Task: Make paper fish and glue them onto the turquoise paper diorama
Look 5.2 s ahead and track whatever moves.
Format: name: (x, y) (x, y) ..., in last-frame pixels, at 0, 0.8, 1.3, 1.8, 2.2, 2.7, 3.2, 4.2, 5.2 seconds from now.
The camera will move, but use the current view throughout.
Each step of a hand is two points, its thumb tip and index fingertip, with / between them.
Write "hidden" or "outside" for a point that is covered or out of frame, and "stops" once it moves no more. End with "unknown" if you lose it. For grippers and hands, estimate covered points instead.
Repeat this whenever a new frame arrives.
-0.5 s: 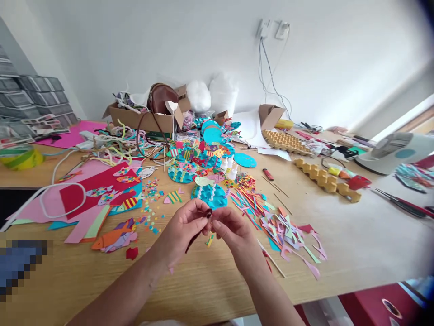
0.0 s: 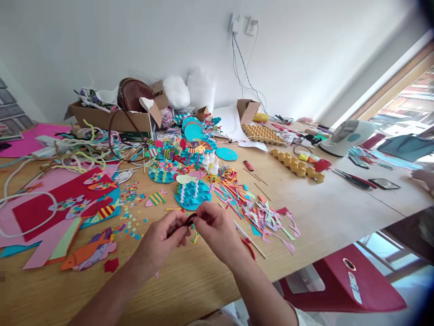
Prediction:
brown pipe cleaner: (188, 222) (171, 226) (177, 209) (179, 227) (189, 230) (187, 235) (205, 221) (228, 226) (213, 252)
brown pipe cleaner: hidden hidden hidden hidden (191, 238) (183, 246) (198, 219) (206, 247) (198, 256)
red-handled scissors: (248, 248) (238, 257) (200, 250) (203, 235) (215, 244) (243, 250) (250, 242) stops
left hand: (189, 229)/(189, 223) (180, 221)/(179, 221) (180, 216)/(180, 217) (185, 228)/(189, 232) (185, 237)/(187, 244) (195, 232)/(191, 228) (205, 224)/(203, 219) (201, 252)/(204, 247) (198, 237)/(199, 236)
right hand: (194, 219)/(194, 224) (241, 268)/(239, 270) (210, 250)/(190, 264) (208, 227)/(192, 244) (217, 236)/(206, 257) (250, 255)/(247, 255) (195, 244)/(196, 243) (233, 235)/(236, 247) (205, 239)/(206, 253)

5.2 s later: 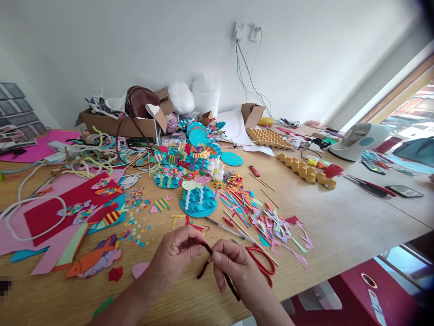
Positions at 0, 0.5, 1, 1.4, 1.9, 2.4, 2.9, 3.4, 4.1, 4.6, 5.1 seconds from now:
brown pipe cleaner: (220, 266) (215, 260) (205, 233) (202, 236) (200, 248) (201, 240) (189, 238) (180, 238) (183, 234) (184, 252) (185, 254)
long wooden skewer: (250, 238) (250, 238) (250, 238) (250, 238) (250, 238) (250, 238) (243, 220) (209, 227) (208, 219) (207, 219) (239, 234)
left hand: (204, 248)/(205, 247) (205, 243)/(201, 252) (198, 224)/(198, 230) (192, 218)/(195, 220) (185, 220)/(187, 226) (187, 227)/(185, 224) (188, 216)/(189, 214) (192, 213)/(194, 211) (191, 214)/(194, 209) (188, 215)/(192, 216) (191, 212)/(193, 214)
right hand: (212, 252)/(212, 266) (214, 256)/(215, 266) (211, 242)/(209, 247) (207, 243)/(210, 252) (209, 263)/(214, 274) (247, 227)/(246, 232) (255, 219)/(255, 226) (221, 227)/(212, 229) (214, 221)/(206, 223) (212, 221)/(204, 225) (193, 229)/(185, 223)

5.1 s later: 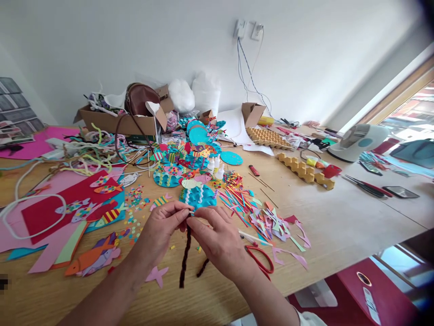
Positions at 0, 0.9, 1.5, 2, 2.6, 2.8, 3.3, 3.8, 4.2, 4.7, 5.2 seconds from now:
brown pipe cleaner: (186, 253) (207, 202) (203, 206) (192, 234) (191, 237) (190, 223) (188, 228) (190, 229) (184, 221) (191, 216) (187, 220)
long wooden skewer: (241, 234) (249, 250) (277, 290) (237, 222) (217, 212) (215, 213) (236, 251) (234, 248) (232, 246) (230, 210) (214, 206)
left hand: (191, 211)/(194, 212) (196, 225)/(199, 226) (197, 228)/(195, 227) (189, 223)/(188, 227) (180, 214)/(182, 215) (181, 215)/(183, 218) (182, 222)/(181, 225) (180, 228)/(182, 236) (177, 216)/(174, 219) (182, 219)/(182, 218) (186, 224)/(191, 223)
right hand: (194, 227)/(185, 222) (200, 214)/(203, 224) (216, 226)/(207, 217) (188, 226)/(192, 232) (184, 230)/(187, 234) (200, 231)/(197, 239) (197, 229)/(200, 236) (203, 232)/(203, 244) (193, 229)/(195, 229) (201, 215)/(200, 216) (193, 217)/(190, 222)

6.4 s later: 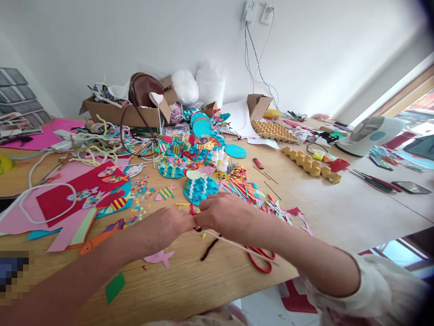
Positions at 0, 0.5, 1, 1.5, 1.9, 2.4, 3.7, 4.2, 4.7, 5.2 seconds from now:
brown pipe cleaner: (198, 228) (197, 194) (199, 208) (201, 224) (198, 208) (201, 210) (183, 221) (191, 227) (199, 225) (198, 225)
long wooden skewer: (237, 245) (229, 184) (233, 202) (238, 227) (228, 202) (229, 207) (253, 219) (258, 225) (271, 237) (271, 237)
left hand: (190, 223)/(186, 232) (190, 198)/(191, 207) (190, 209)/(195, 215) unknown
right hand: (203, 222)/(203, 231) (201, 194)/(200, 200) (207, 206)/(206, 213) (211, 220)/(208, 224) (203, 207)/(203, 210) (206, 209)/(204, 216) (265, 227)/(263, 235) (272, 233)/(268, 236) (205, 231)/(202, 224) (203, 226)/(201, 228)

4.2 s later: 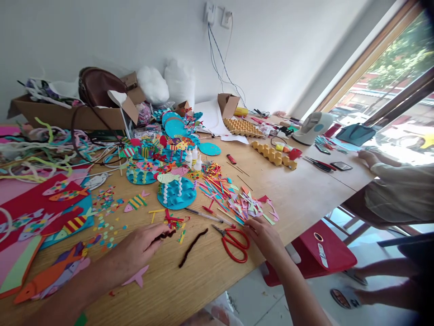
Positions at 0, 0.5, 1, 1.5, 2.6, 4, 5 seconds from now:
brown pipe cleaner: (165, 235) (173, 233) (171, 232) (171, 233) (173, 264) (178, 248) (173, 260)
brown pipe cleaner: (192, 246) (192, 246) (192, 246) (192, 246) (161, 233) hidden hidden
long wooden skewer: (234, 219) (245, 229) stops
left hand: (161, 238)/(173, 234) (173, 236)/(183, 234) (165, 234)/(168, 230) (166, 230)/(162, 230) (167, 257)/(167, 256) (120, 177)/(126, 174) (115, 277)/(127, 272)
right hand: (246, 225)/(243, 227) (179, 238)/(175, 231) (177, 233)/(176, 235) (176, 238)/(175, 239) (174, 245)/(173, 248) (181, 250)/(183, 247) (175, 268)/(174, 264)

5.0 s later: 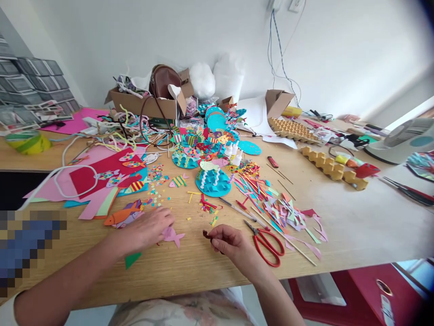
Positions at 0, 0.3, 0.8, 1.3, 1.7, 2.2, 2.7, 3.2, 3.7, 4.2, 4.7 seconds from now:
brown pipe cleaner: (208, 235) (209, 236) (219, 229) (217, 215) (210, 222) (204, 228) (201, 231) (190, 231) stops
pink paper fish with stripes on one side: (170, 235) (169, 235) (168, 216) (178, 217) (176, 212) (167, 227) (180, 236) stops
left hand: (160, 233)/(168, 233) (164, 230)/(168, 233) (170, 217)/(170, 219) (169, 214)/(175, 217) (165, 209)/(175, 212) (168, 216)/(171, 226) (178, 223)/(185, 227) (168, 238)/(183, 231) (177, 239)/(188, 233) stops
right hand: (210, 242)/(209, 239) (212, 242)/(209, 240) (219, 232)/(215, 232) (218, 222)/(214, 216) (211, 228)/(210, 225) (207, 232)/(202, 232) (206, 231)/(200, 234) (194, 229)/(188, 233) (194, 230)/(189, 234) stops

